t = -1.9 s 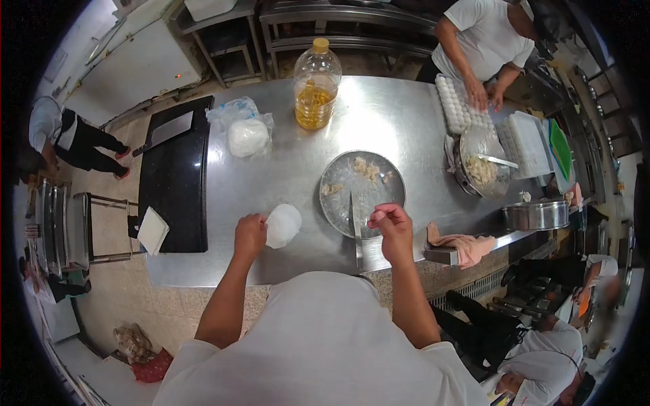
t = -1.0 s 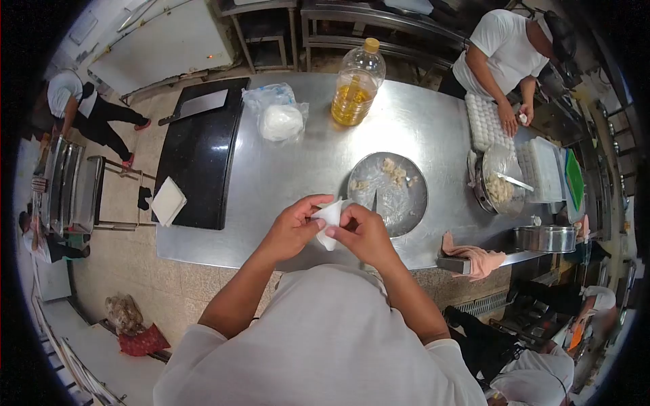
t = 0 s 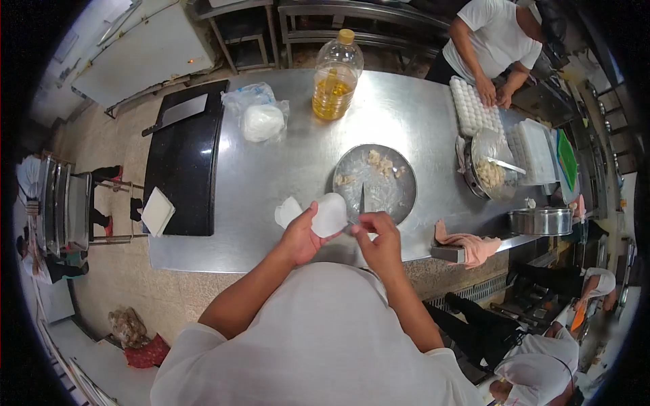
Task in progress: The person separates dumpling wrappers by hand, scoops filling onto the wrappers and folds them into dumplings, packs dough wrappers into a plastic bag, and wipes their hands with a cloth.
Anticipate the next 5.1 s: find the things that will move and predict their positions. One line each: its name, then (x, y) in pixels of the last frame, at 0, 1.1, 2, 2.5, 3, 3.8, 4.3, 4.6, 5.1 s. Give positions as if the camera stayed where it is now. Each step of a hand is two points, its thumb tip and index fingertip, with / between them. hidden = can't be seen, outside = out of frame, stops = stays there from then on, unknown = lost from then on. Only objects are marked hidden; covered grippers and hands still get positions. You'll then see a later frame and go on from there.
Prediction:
white dumpling wrapper with filling: (329, 215) (324, 211) (318, 212) (318, 211) (316, 212) (314, 209) (312, 211) (310, 209) (303, 206)
flat metal filling spreader: (362, 204) (361, 209) (344, 226) (362, 198) (355, 198) (345, 206) (329, 218) (336, 216) (357, 178)
left hand: (318, 204)/(332, 200) (321, 201)/(335, 193) (311, 191)/(326, 195) (310, 190)/(324, 193) (307, 191)/(321, 193) (303, 189)/(317, 190) (303, 186)/(321, 192) (299, 188)/(315, 192) (293, 184)/(306, 187)
right hand: (354, 232)/(361, 219) (379, 234)/(376, 221) (378, 242)/(370, 231) (391, 213)/(387, 204) (387, 215)/(382, 206) (379, 225)/(373, 218) (370, 235)/(363, 225) (375, 226)/(367, 219) (386, 195)/(383, 188)

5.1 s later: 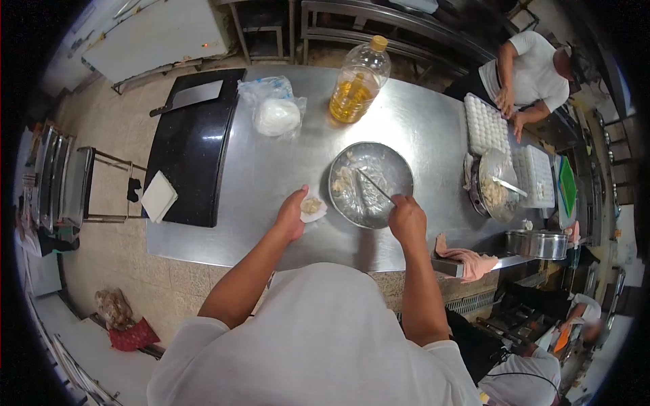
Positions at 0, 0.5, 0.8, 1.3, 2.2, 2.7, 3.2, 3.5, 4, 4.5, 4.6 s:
white dumpling wrapper with filling: (312, 207) (317, 205) (318, 204) (328, 199) (358, 207) (356, 247) (354, 268) (363, 267) (358, 259) (376, 256) (378, 254)
flat metal filling spreader: (377, 188) (363, 204) (361, 200) (359, 218) (380, 213) stops
left hand: (304, 183)/(316, 188) (311, 178)/(326, 185) (311, 177)/(326, 187) (318, 175)/(338, 182) (338, 181)/(366, 183) (364, 280)/(362, 221) (369, 279)/(378, 252) (367, 280)/(381, 258) (368, 268)/(375, 249) (374, 258)/(388, 240) (372, 255)/(388, 240)
right hand: (396, 205)/(393, 197) (386, 217)/(382, 210) (386, 217)/(382, 210) (390, 242)/(384, 231) (370, 228)/(379, 222) (372, 262)/(388, 248) (379, 269)/(391, 259) (384, 266)/(396, 260) (382, 268)/(390, 259) (390, 259)/(401, 250) (393, 256)/(406, 247)

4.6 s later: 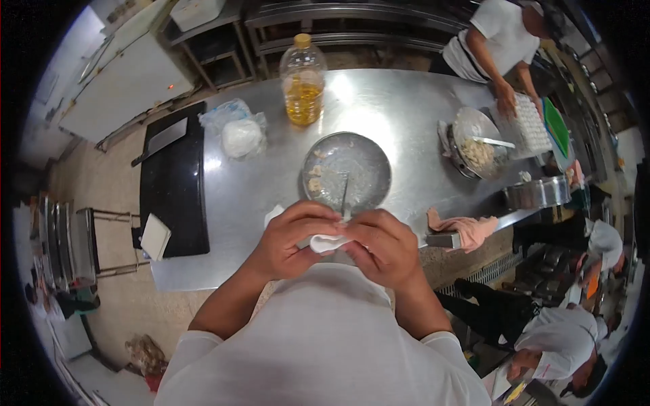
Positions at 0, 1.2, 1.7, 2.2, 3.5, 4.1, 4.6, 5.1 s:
round white dumpling wrapper: (273, 215) (273, 215) (273, 215) (273, 215) (286, 222) stops
white dumpling wrapper with filling: (328, 242) (334, 218) (345, 214) (443, 179) hidden hidden hidden hidden
flat metal filling spreader: (346, 200) (346, 200) (346, 200) (346, 200) (356, 207) (476, 178) stops
shallow round metal dish: (346, 175) (346, 175) (346, 175) (346, 175) (346, 175) (346, 175) (362, 172) (495, 137)
left hand: (329, 244)/(336, 225) (323, 211)/(328, 183) (335, 212)/(345, 186) (308, 202)/(307, 187) (278, 229)/(274, 209) (278, 226)/(273, 207) stops
right hand: (345, 240)/(349, 228) (336, 225)/(341, 200) (348, 228)/(345, 200) (444, 179)/(446, 170) (356, 231)/(356, 235) (469, 177)/(458, 177) (388, 201)/(389, 203) (497, 178)/(506, 178)

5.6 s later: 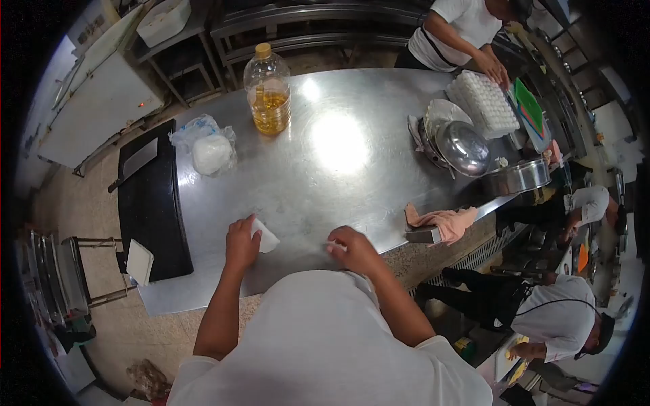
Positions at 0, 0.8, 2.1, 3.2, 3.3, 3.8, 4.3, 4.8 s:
round white dumpling wrapper: (264, 236) (264, 241) (208, 307) (122, 245) (121, 235) (140, 237) (175, 239) hidden
thin plastic bag with blue print: (194, 130) (194, 130) (194, 130) (185, 146) (171, 146) (179, 221) (225, 274) (247, 261)
stack of round white dough wrappers: (211, 153) (211, 153) (211, 153) (219, 160) (212, 158) (235, 190) (235, 190) (238, 210)
left hand: (258, 231)/(252, 213) (257, 230)/(254, 226) (204, 287)/(222, 278) (151, 243)/(153, 237) (150, 233)/(152, 227) (186, 216)/(196, 189) (197, 232)/(194, 220) (240, 230)/(238, 212)
right hand: (335, 244)/(336, 235) (303, 260)/(302, 249) (223, 303)/(220, 294) (173, 135)/(179, 133) (165, 133)/(168, 132) (155, 269)/(169, 251) (257, 348)/(273, 325) (259, 313)/(289, 309)

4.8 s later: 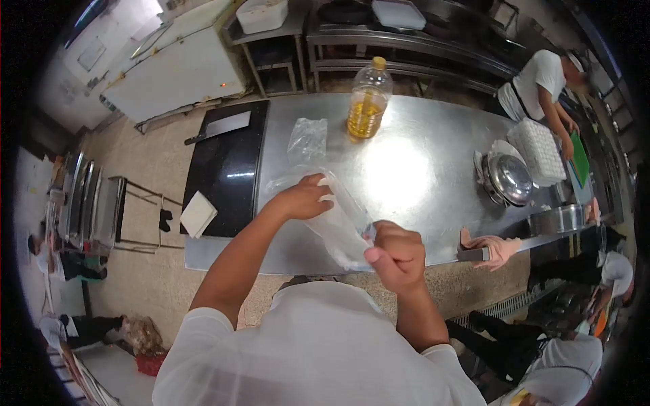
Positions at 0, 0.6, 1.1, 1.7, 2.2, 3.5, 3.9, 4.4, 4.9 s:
thin plastic bag with blue print: (338, 223) (302, 180) (277, 164) (342, 252) (320, 210) (250, 147) stops
stack of round white dough wrappers: (322, 191) (318, 196) (315, 181) (313, 218) (297, 182) (298, 145) stops
pink cloth: (494, 249) (494, 249) (494, 249) (494, 249) (494, 249) (492, 247) (495, 252) (254, 331) (177, 338)
left hand: (328, 203)/(327, 189) (330, 209)/(329, 189) (307, 183)/(306, 177) (310, 239)/(319, 234) (291, 212)/(296, 189) (317, 253)/(318, 260) (348, 275)/(353, 277) (291, 316)/(292, 305) (179, 330)/(178, 325)
right hand: (365, 249)/(383, 258) (235, 218)/(266, 226) (363, 193)/(367, 183) (355, 247)/(355, 241) (332, 237)/(333, 239) (497, 263)/(490, 256) (494, 250)/(497, 229) (291, 364)/(269, 360) (184, 322)/(173, 313)

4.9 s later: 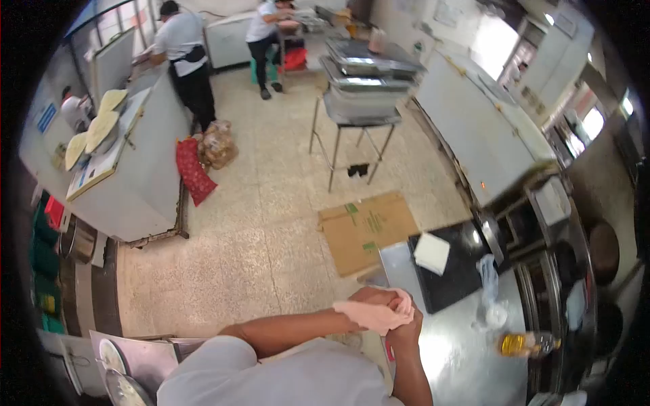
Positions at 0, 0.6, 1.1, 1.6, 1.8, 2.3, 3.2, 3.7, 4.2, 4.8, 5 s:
pink cloth: (378, 313) (367, 310) (416, 344) (350, 370) (373, 349) (380, 306) (419, 330) (470, 345) (429, 347) (412, 372) (400, 325)
left hand: (399, 320)/(399, 314) (376, 301)/(377, 284) (423, 326)/(425, 280) (372, 382)/(398, 320) (369, 343)/(378, 316) (404, 318)/(404, 282) (466, 323)/(466, 296) (413, 320)/(422, 300) (425, 314)/(431, 291) (364, 280)/(369, 260) (367, 270)/(371, 252)
right hand: (383, 305)/(391, 292) (372, 292)/(366, 279) (380, 341)/(382, 307) (331, 374)/(348, 348) (429, 369)/(398, 344) (449, 290)/(427, 263) (434, 311)/(408, 285) (438, 379)/(434, 336) (383, 367)/(409, 330) (323, 400)/(335, 311) (320, 359)/(329, 302)

